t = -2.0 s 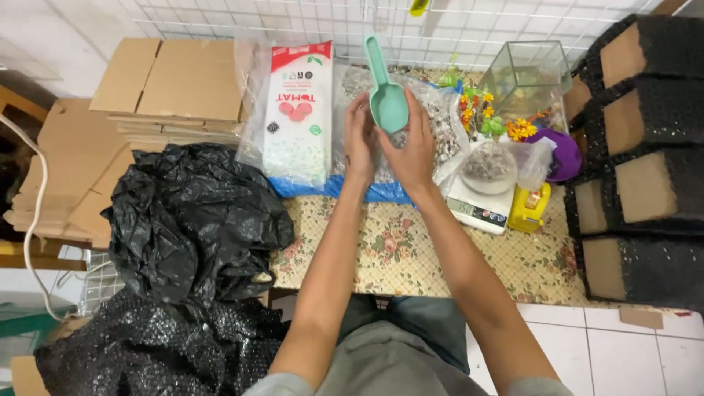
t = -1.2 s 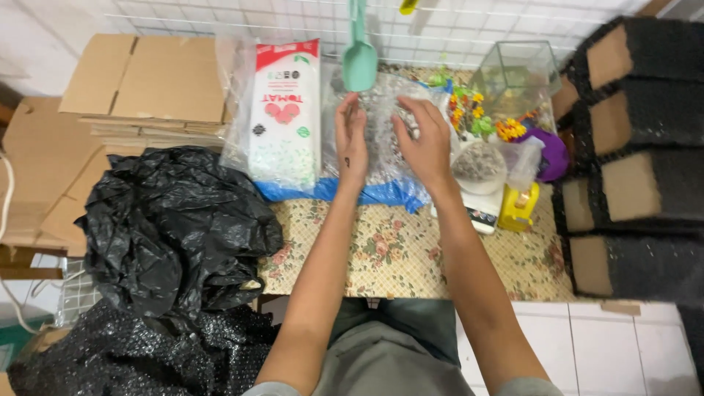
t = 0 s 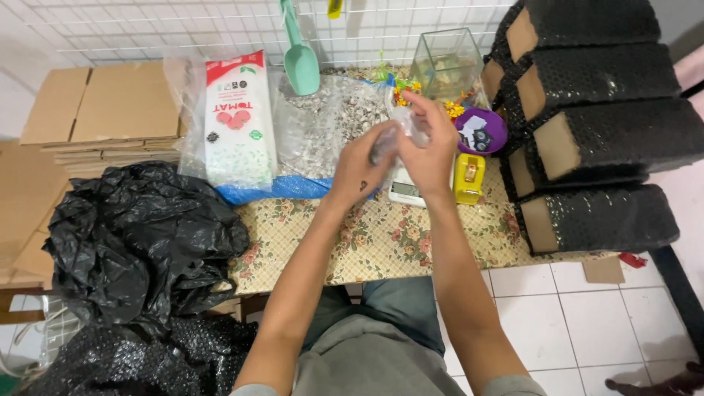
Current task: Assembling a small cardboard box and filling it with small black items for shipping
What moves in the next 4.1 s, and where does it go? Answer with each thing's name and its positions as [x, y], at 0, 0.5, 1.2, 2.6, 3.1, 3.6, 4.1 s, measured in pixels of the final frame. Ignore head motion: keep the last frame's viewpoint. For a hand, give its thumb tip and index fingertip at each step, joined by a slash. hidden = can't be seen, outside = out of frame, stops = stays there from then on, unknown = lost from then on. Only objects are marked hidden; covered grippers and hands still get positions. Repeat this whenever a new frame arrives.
small clear bag of gravel: [398, 136] [331, 127] [346, 145] [345, 151] [348, 146] [354, 143] [354, 152]
left hand: [400, 153]/[398, 125] [324, 123]/[328, 116] [337, 122]/[338, 123] [321, 123]/[312, 106] [334, 130]/[332, 122] [343, 130]/[342, 129] [349, 133]/[352, 127]
right hand: [398, 127]/[403, 93] [337, 131]/[342, 117] [356, 132]/[352, 128] [353, 129]/[349, 132] [359, 124]/[362, 127] [369, 125]/[384, 116] [353, 135]/[354, 129]

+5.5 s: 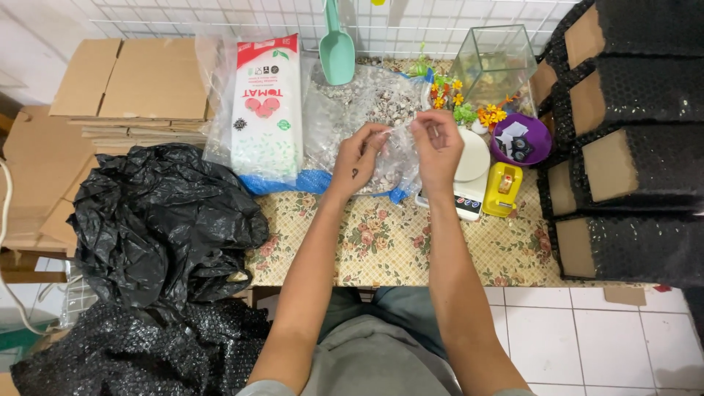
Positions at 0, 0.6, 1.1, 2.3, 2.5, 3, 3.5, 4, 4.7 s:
left hand: [383, 135]/[391, 133] [377, 132]/[386, 130] [389, 136]/[394, 134] [359, 123]/[371, 126] [366, 126]/[378, 131] [374, 136]/[387, 133] [383, 137]/[388, 145] [390, 139]/[397, 145] [362, 124]/[377, 124]
right hand: [414, 120]/[418, 113] [385, 132]/[396, 121] [440, 116]/[433, 115] [417, 122]/[430, 97] [436, 117]/[441, 114] [460, 112]/[446, 100] [389, 146]/[390, 136] [405, 139]/[401, 134] [456, 122]/[463, 119]

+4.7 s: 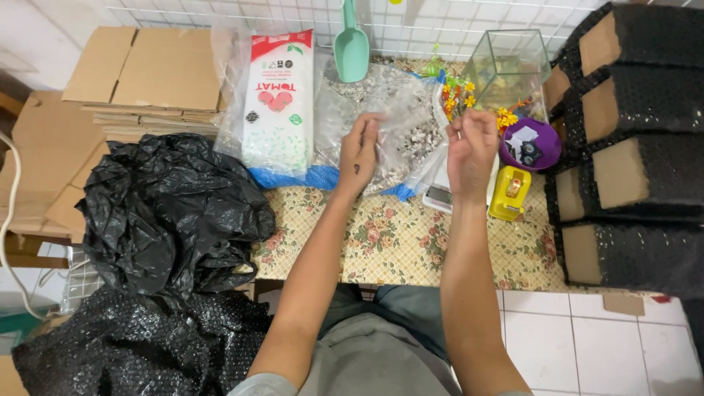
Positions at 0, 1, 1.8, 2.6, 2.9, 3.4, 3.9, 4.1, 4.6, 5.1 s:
small clear bag of gravel: [407, 145] [413, 145] [371, 132] [381, 133] [393, 121] [397, 122] [391, 116] [393, 118] [401, 116] [395, 122]
left hand: [371, 120]/[385, 120] [395, 134]/[401, 135] [346, 115]/[335, 105] [328, 109]/[328, 105] [350, 113]/[345, 92] [375, 122]/[386, 138] [370, 112]/[381, 115] [376, 121]/[385, 115] [378, 122]/[385, 134] [381, 124]/[385, 134]
right hand: [466, 120]/[472, 118] [456, 111]/[462, 105] [389, 139]/[390, 137] [403, 133]/[405, 135] [429, 119]/[428, 131] [406, 124]/[419, 125] [394, 127]/[396, 122] [398, 129]/[398, 124] [413, 122]/[409, 117] [412, 123]/[409, 123]

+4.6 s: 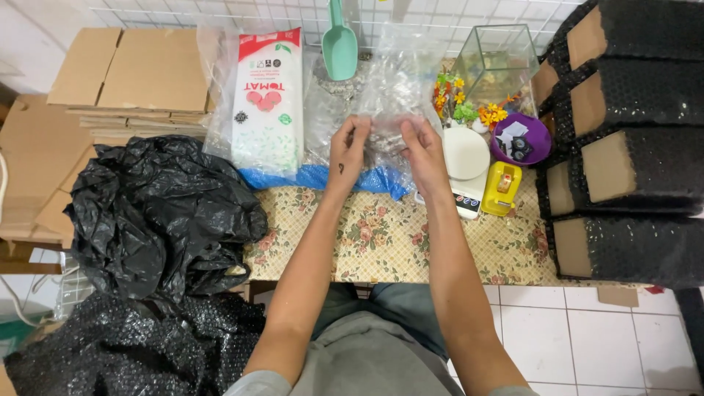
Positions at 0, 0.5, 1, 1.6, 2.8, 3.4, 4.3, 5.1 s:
small clear bag of gravel: [391, 116] [385, 122] [397, 132] [385, 129] [382, 125] [383, 130] [382, 136] [383, 126]
left hand: [368, 123]/[375, 134] [371, 124]/[375, 135] [394, 144]/[389, 121] [362, 128]/[372, 124] [367, 120]/[370, 128] [385, 137]/[371, 116] stops
right hand: [403, 122]/[399, 117] [402, 123]/[399, 122] [426, 115]/[424, 113] [401, 124]/[399, 116] [397, 125]/[397, 125] [397, 127]/[407, 123] [393, 129]/[396, 119] [414, 137]/[405, 106]

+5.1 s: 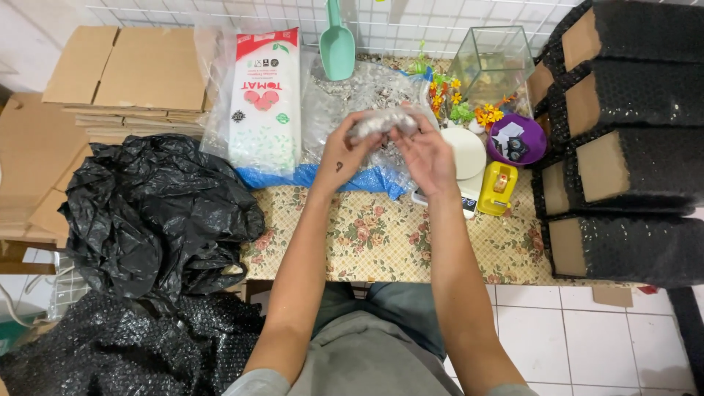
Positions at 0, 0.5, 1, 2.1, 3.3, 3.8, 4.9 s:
small clear bag of gravel: [383, 124] [373, 129] [353, 132] [335, 143] [335, 143] [335, 143] hidden
black plastic bag: hidden hidden hidden hidden [126, 201] [108, 202] [225, 113]
left hand: [379, 138]/[375, 113] [362, 121]/[361, 111] [341, 113]/[338, 111] [327, 186]/[341, 177] [108, 243]/[102, 224] [66, 251]/[48, 228] [94, 227]/[79, 213]
right hand: [413, 136]/[405, 105] [383, 131]/[392, 107] [358, 124]/[360, 116] [352, 152]/[345, 145] [158, 215]/[140, 199] [164, 180]/[144, 173] [264, 116]/[262, 107]

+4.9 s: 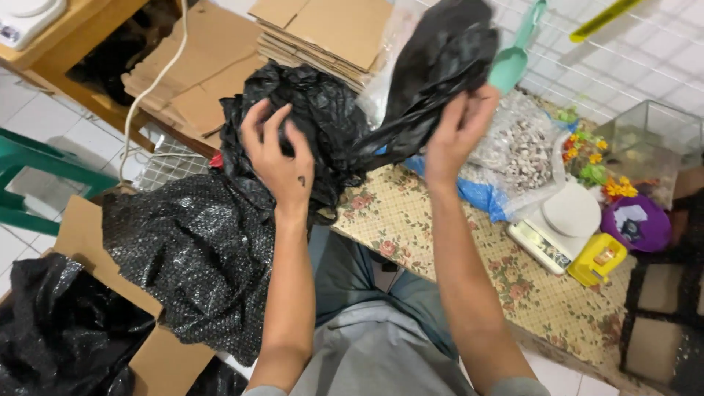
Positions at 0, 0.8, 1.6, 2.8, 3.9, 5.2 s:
black plastic bag: [432, 79] [519, 125] [552, 138] [517, 159] [499, 161] [449, 45]
left hand: [288, 123]/[288, 106] [491, 119]/[496, 109] [543, 159]/[540, 154] [502, 181]/[486, 176] [457, 146]/[475, 142] [431, 79]/[396, 53]
right hand: [465, 95]/[467, 87] [522, 142]/[541, 133] [573, 150]/[562, 152] [515, 164]/[544, 141] [537, 163]/[552, 144] [475, 173]/[486, 149]

